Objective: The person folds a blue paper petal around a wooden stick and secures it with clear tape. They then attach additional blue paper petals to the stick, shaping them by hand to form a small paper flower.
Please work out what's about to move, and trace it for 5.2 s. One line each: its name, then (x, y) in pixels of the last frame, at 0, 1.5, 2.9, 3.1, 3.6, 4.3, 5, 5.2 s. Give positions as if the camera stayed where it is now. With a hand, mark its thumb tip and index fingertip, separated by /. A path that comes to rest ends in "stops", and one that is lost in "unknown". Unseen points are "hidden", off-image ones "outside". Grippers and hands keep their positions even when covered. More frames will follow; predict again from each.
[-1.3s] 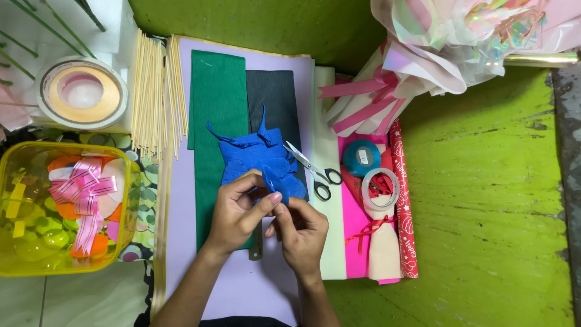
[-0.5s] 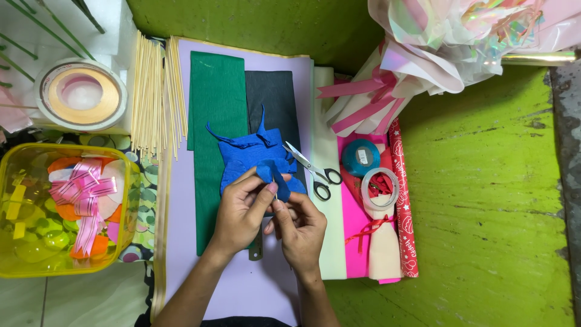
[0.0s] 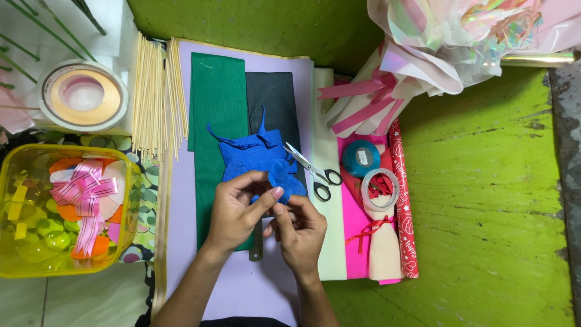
blue paper petal on wooden stick: (280, 183) (281, 183) (268, 189) (268, 189) (274, 186) (261, 192) (267, 186) (266, 185)
left hand: (280, 191)/(274, 188) (279, 195)/(264, 177) (258, 177)/(247, 163) (254, 170)/(245, 158) (275, 205)/(272, 210) (286, 199)/(276, 202) (266, 191)/(258, 174) (272, 181)/(251, 172)
right hand: (277, 206)/(277, 200) (273, 207)/(280, 204) (272, 213)/(276, 215) (272, 212)/(275, 216) (274, 210)/(275, 213) (275, 208)/(283, 202) (274, 205)/(274, 204) (272, 204)/(272, 204)

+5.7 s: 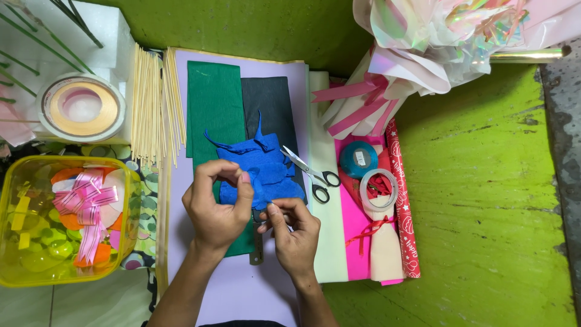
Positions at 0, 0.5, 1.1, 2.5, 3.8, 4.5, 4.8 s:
left hand: (243, 172)/(235, 167) (272, 196)/(260, 204) (272, 211)/(270, 211) (277, 205)/(267, 212) (257, 177)/(255, 164) (274, 202)/(255, 185) (273, 209)/(259, 187)
right hand: (271, 207)/(269, 206) (272, 205)/(270, 206) (276, 217)/(268, 225) (281, 211)/(273, 215) (269, 213)/(270, 215) (270, 210)/(269, 211) (273, 214)/(268, 218)

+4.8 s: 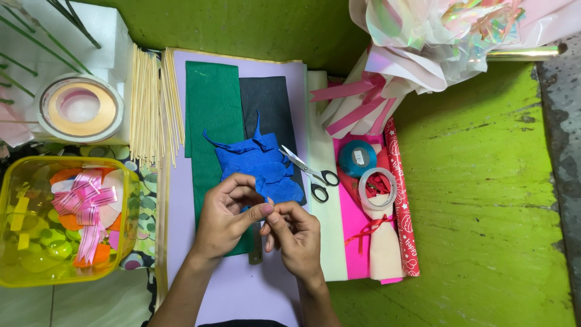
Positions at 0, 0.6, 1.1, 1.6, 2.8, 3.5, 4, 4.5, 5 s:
left hand: (271, 208)/(257, 186) (275, 203)/(254, 194) (274, 214)/(274, 198) (275, 203)/(257, 186) (252, 183)/(242, 176) (250, 179)/(245, 166) (257, 186)/(252, 183) (257, 183)/(254, 190) (251, 185)/(241, 173)

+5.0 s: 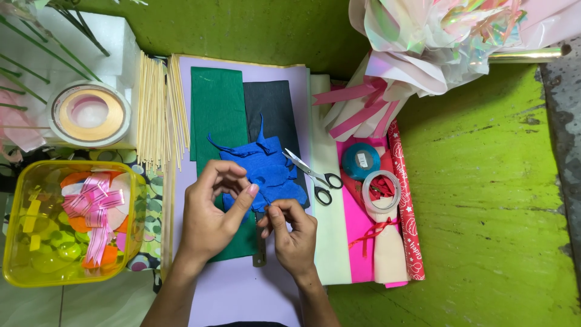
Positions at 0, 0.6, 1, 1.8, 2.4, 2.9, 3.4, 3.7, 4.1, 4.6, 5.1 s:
blue paper petal on wooden stick: (264, 194) (263, 192) (265, 193) (270, 193) (269, 190) (264, 198) (262, 190) (256, 188) (268, 189) (259, 188) (237, 187)
left hand: (255, 187)/(245, 176) (268, 205)/(264, 202) (274, 204)/(268, 215) (280, 208)/(275, 210) (277, 205)/(279, 202) (281, 211)/(262, 213) (276, 203)/(273, 196) (276, 204)/(265, 211) (274, 203)/(276, 212) (271, 202)/(267, 207) (245, 201)/(251, 203)
right hand: (272, 208)/(268, 213) (272, 209)/(266, 214) (273, 214)/(269, 215) (278, 214)/(274, 208) (278, 211)/(271, 214) (276, 214)/(268, 213) (274, 208)/(269, 209) (270, 210)/(268, 204) (279, 206)/(271, 209) (272, 210)/(266, 207) (329, 189)/(335, 182)

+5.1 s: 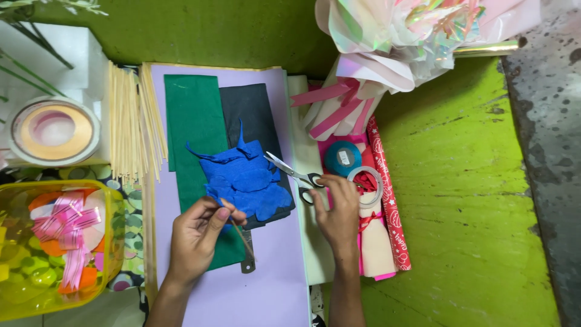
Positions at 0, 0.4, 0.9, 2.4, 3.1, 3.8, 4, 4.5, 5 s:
blue paper petal on wooden stick: (216, 196) (222, 185) (255, 187) (234, 196) (230, 205) (216, 204) (217, 204) (218, 205) (206, 186)
small clear tape roll: (365, 186) (365, 183) (292, 189) (249, 213) (254, 215) (246, 213) (243, 217) stops
black-handled scissors: (297, 176) (297, 176) (297, 176) (297, 176) (297, 176) (313, 198) (286, 208) (269, 210) (284, 203)
left hand: (226, 210)/(232, 211) (226, 199)/(230, 204) (284, 207)/(282, 191) (256, 205)/(246, 212) (254, 205)/(254, 206) (243, 203)/(246, 203) (243, 203)/(245, 204) (243, 204)/(244, 205) (231, 195)/(230, 192)
right hand: (311, 190)/(317, 182) (349, 198)/(357, 192) (283, 216)/(292, 207) (255, 229)/(258, 216) (314, 198)/(317, 185) (333, 224)/(337, 198) (312, 227)/(314, 198) (292, 224)/(297, 202) (309, 216)/(315, 204)

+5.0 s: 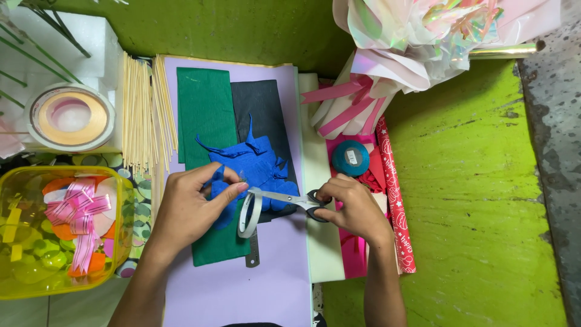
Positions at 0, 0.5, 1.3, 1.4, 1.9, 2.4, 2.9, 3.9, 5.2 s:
blue paper petal on wooden stick: (216, 179) (207, 185) (234, 190) (237, 190) (248, 178) (276, 185) (289, 179) (293, 179) (294, 182)
small clear tape roll: (249, 213) (266, 219) stops
black-handled scissors: (292, 199) (322, 193) (324, 199) stops
small piece of clear tape: (241, 179) (240, 185) (267, 196) (269, 196) (279, 202) (259, 191) (262, 194) (265, 195) hidden
left hand: (240, 188)/(239, 186) (235, 193)/(232, 192) (267, 201)/(265, 198) (266, 202)/(265, 198) (251, 216)/(246, 182) (264, 215)/(257, 191) (265, 200)/(267, 204) (262, 204)/(255, 185) (268, 199)/(273, 196)
right hand: (315, 214)/(322, 203) (340, 207)/(344, 198) (263, 214)/(268, 198) (269, 207)/(270, 200) (281, 211)/(283, 207) (263, 203)/(267, 198) (269, 204)/(274, 203) (270, 198)/(275, 200) (272, 199)/(279, 202)

